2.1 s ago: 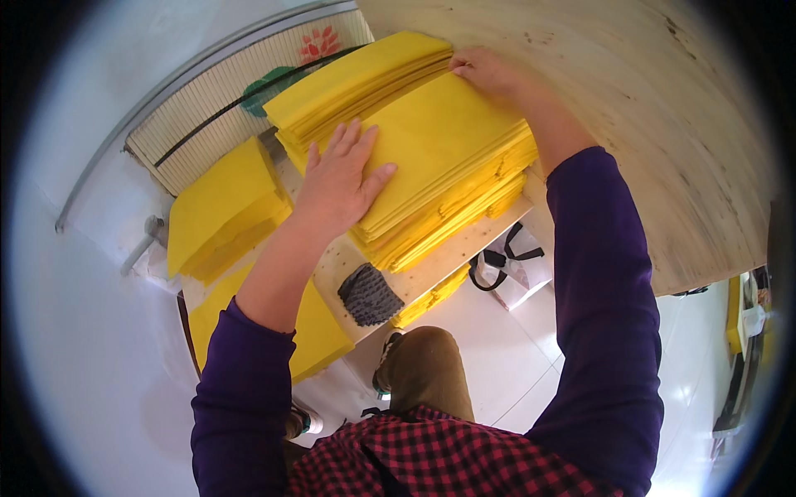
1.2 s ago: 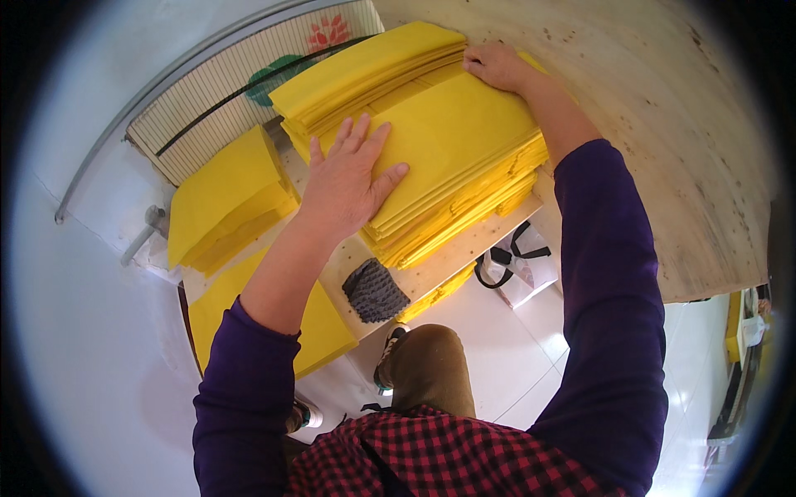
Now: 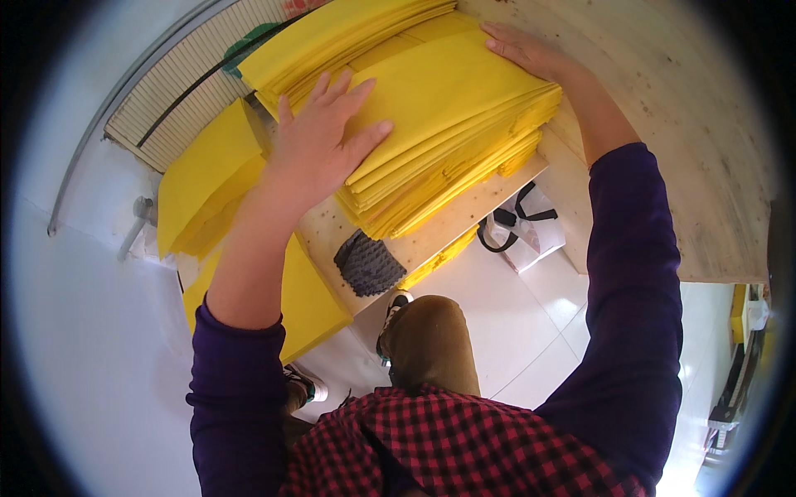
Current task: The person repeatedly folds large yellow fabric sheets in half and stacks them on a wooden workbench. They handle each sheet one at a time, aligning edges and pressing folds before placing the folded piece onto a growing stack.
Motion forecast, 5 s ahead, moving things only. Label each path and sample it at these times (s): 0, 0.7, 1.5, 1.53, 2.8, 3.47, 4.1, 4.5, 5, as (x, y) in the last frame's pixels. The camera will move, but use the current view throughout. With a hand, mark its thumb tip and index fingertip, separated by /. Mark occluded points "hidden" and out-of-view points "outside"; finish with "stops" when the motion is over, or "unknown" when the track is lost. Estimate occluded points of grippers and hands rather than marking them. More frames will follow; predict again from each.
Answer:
bundle of folded yellow fabric sheets: (438, 87) (430, 86) (409, 83) stops
left hand: (387, 129)/(367, 80) (341, 182)/(346, 123) (208, 375)/(210, 363) (208, 376)/(209, 364) (210, 346)/(212, 344) (213, 330)/(212, 326) (204, 325)/(203, 322) (213, 351)/(214, 349) (214, 352)/(213, 349)
right hand: (489, 44)/(485, 25) (488, 30)/(486, 10) (393, 310)/(378, 298) (387, 306)/(374, 293) (304, 279)/(303, 272) (292, 247)/(294, 237) (282, 238)/(285, 225) (302, 266)/(304, 254) (304, 271)/(308, 259)

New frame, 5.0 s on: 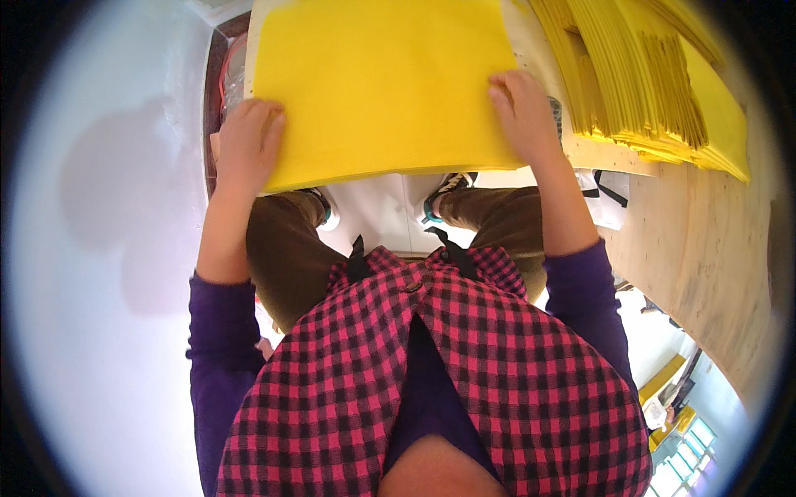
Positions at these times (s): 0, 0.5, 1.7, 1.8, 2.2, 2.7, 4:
left hand: (278, 115)/(276, 111) (273, 108)/(273, 101) (262, 106)/(263, 99) (271, 119)/(271, 113) (263, 115)/(265, 106) (262, 121)/(261, 107) unknown
right hand: (495, 90)/(497, 81) (493, 83)/(496, 76) (490, 89)/(494, 80) (487, 98)/(489, 88) (483, 91)/(485, 83) (484, 91)/(486, 80) (521, 110)/(524, 99)

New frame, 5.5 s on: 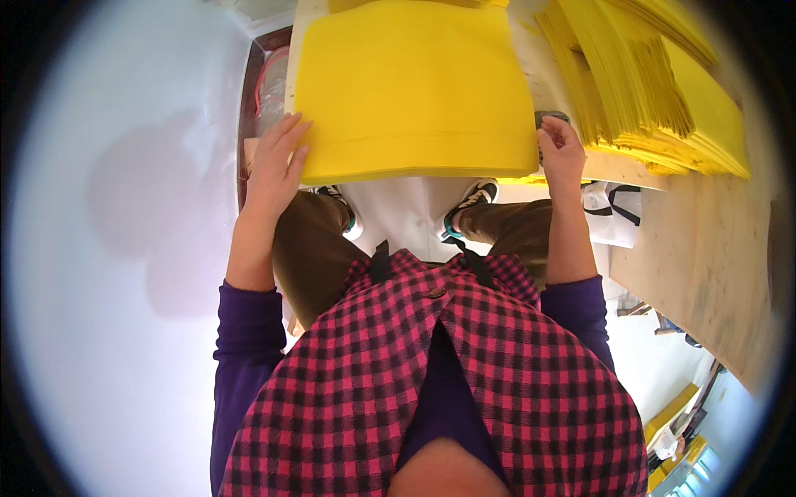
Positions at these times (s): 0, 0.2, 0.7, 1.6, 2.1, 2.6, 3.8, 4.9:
left hand: (303, 148)/(307, 123) (310, 147)/(315, 121) (355, 142)/(360, 123) (371, 142)/(375, 131) (371, 141)/(376, 130) (371, 140)/(375, 131) (368, 142)/(374, 131) (453, 125)/(463, 99)
right hand: (539, 131)/(543, 119) (538, 130)/(542, 120) (539, 133)/(541, 123) (524, 138)/(527, 125) (460, 140)/(459, 125) (457, 135)/(456, 127) (457, 135)/(457, 132) (543, 138)/(558, 119)

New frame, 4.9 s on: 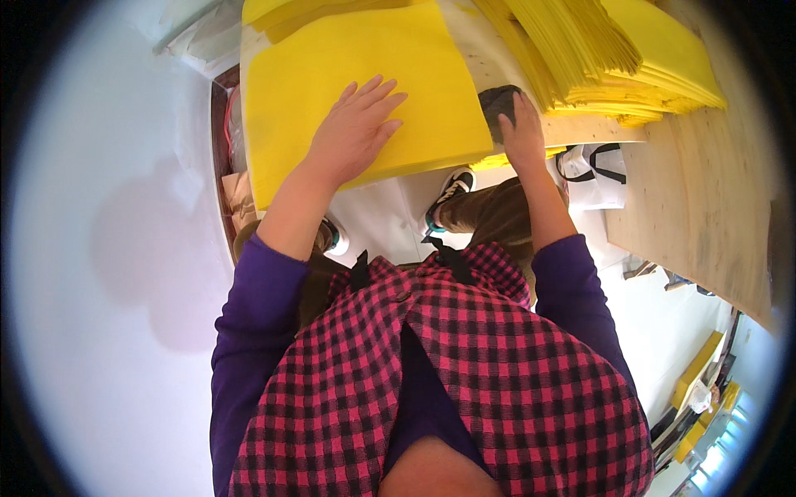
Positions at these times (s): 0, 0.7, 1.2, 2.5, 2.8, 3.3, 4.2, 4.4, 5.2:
right hand: (500, 115)/(511, 93) (489, 118)/(501, 94) (530, 191)/(541, 173) (472, 131)/(468, 113) (473, 132)/(469, 113) (475, 129)/(469, 110) (476, 122)/(475, 101) (474, 116)/(481, 89) (484, 82)/(483, 77)

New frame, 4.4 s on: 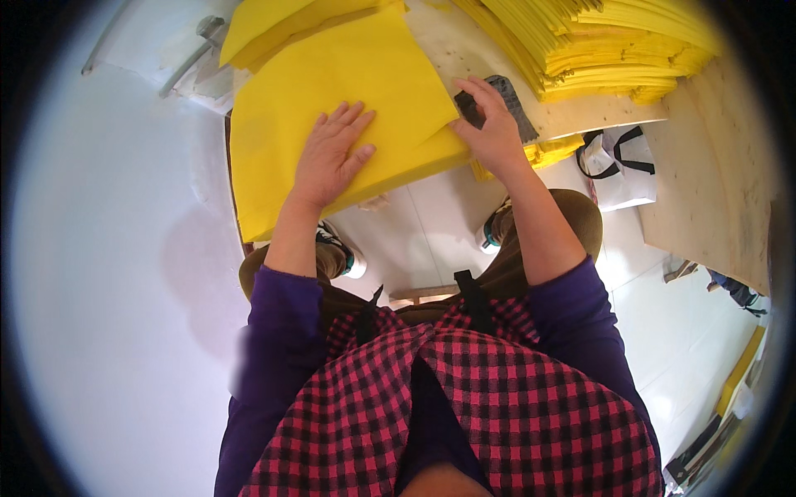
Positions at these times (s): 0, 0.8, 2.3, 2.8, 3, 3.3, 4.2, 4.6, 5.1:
right hand: (454, 118)/(457, 86) (455, 79)/(455, 74) (492, 105)/(489, 97) (454, 127)/(452, 121) (454, 121)/(453, 117) (454, 118)/(451, 114) (452, 111)/(449, 109) (449, 107)/(446, 111) (435, 91)/(428, 93)

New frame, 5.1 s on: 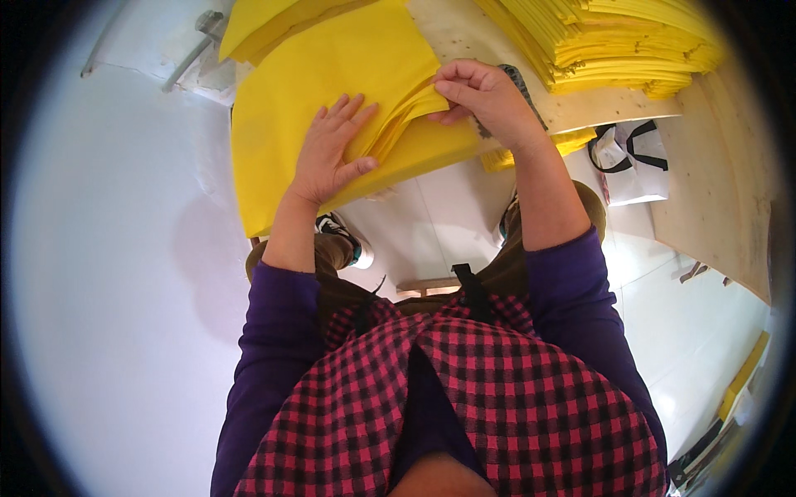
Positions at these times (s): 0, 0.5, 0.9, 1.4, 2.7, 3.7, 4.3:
left hand: (383, 163)/(373, 105) (365, 148)/(366, 107) stops
right hand: (436, 83)/(429, 84) (419, 71)/(410, 65) (469, 131)/(460, 117) (457, 117)/(458, 114) (452, 108)/(458, 107) (441, 97)/(445, 98) (439, 97)/(442, 96)

